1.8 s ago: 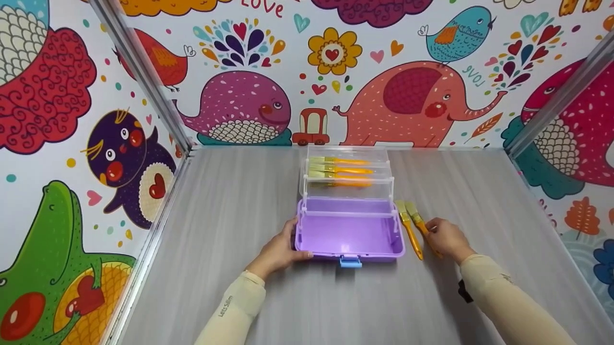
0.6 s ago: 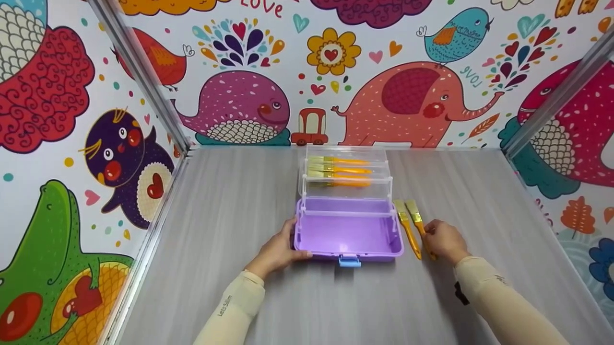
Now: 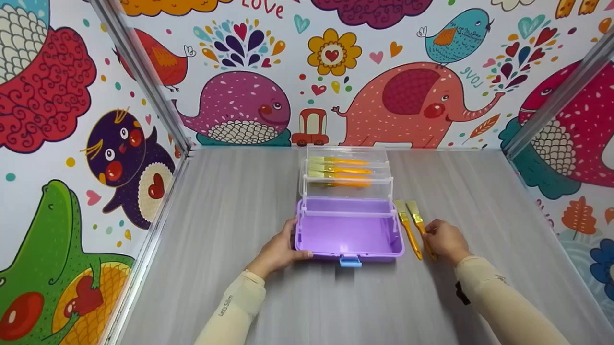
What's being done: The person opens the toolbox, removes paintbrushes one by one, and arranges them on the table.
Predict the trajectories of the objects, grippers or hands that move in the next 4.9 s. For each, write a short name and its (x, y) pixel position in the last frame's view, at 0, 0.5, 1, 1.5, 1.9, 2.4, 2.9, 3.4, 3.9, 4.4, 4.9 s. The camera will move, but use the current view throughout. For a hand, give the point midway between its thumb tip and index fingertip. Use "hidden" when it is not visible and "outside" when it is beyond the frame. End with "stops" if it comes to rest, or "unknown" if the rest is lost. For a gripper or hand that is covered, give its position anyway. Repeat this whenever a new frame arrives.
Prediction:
orange-handled paintbrush: (343, 182) (343, 182) (343, 182) (343, 182) (343, 182) (343, 182) (342, 186) (341, 192) (343, 191) (343, 196) (343, 199)
right hand: (426, 240) (427, 240) (429, 225) (408, 199) (374, 198) (353, 202) (352, 202) (359, 200) stops

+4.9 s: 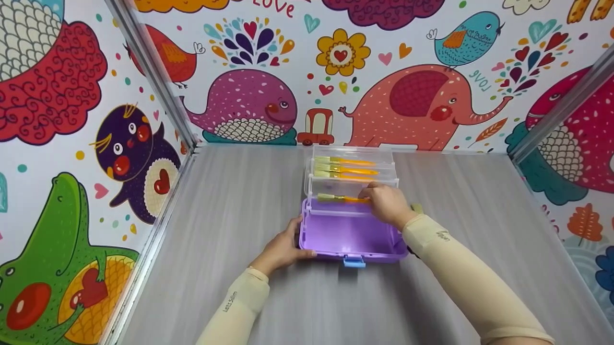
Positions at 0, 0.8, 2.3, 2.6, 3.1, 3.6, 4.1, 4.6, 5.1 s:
orange-handled paintbrush: (348, 199) (380, 183) (441, 225) stops
right hand: (365, 203) (391, 197) (446, 241) stops

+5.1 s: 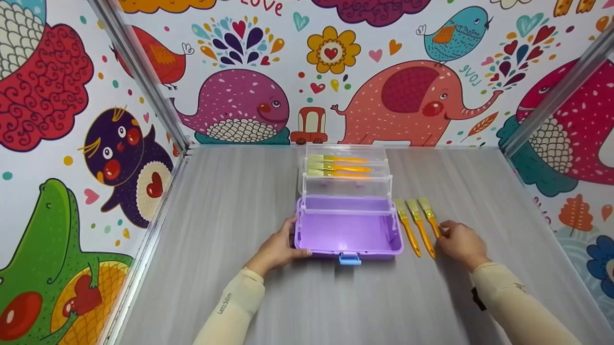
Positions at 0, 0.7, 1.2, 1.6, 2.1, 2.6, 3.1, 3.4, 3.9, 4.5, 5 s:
right hand: (441, 237) (426, 201) (391, 180) (365, 172) (346, 178) (344, 180) (345, 178) (344, 179) (343, 179) (342, 179) (344, 173)

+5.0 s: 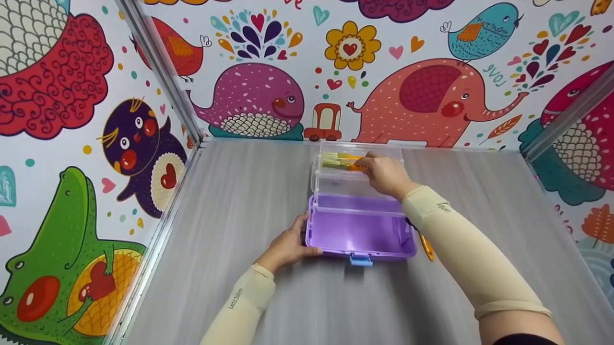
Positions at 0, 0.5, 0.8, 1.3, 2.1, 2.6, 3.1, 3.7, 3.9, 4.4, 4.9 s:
orange-handled paintbrush: (351, 167) (364, 162) (375, 161) (397, 171) (443, 196) (462, 211) (468, 219) (467, 224) (465, 225) stops
right hand: (359, 173) (371, 169) (381, 170) (404, 181) (446, 206) (463, 219) (467, 226) (468, 234) (467, 234) stops

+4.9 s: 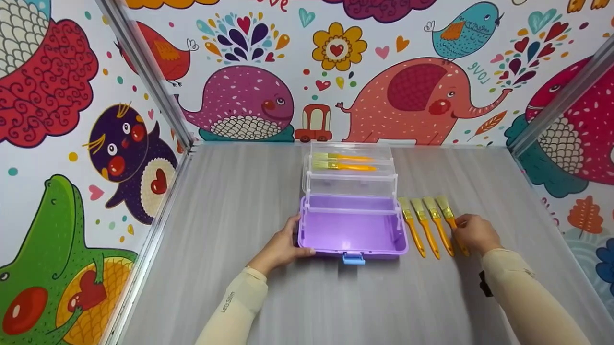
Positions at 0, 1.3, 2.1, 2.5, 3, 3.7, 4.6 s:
right hand: (457, 234) (458, 231) (429, 191) (403, 172) (371, 167) (361, 169) (355, 172)

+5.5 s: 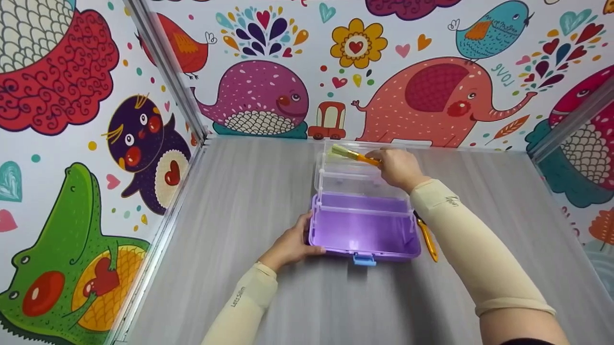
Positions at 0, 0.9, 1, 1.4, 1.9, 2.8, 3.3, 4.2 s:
orange-handled paintbrush: (363, 158) (397, 160) (403, 163) (415, 174) (432, 189) (464, 213) (479, 221) (480, 229)
right hand: (371, 166) (406, 172) (411, 175) (423, 188) (437, 204) (468, 225) (481, 235) (481, 241)

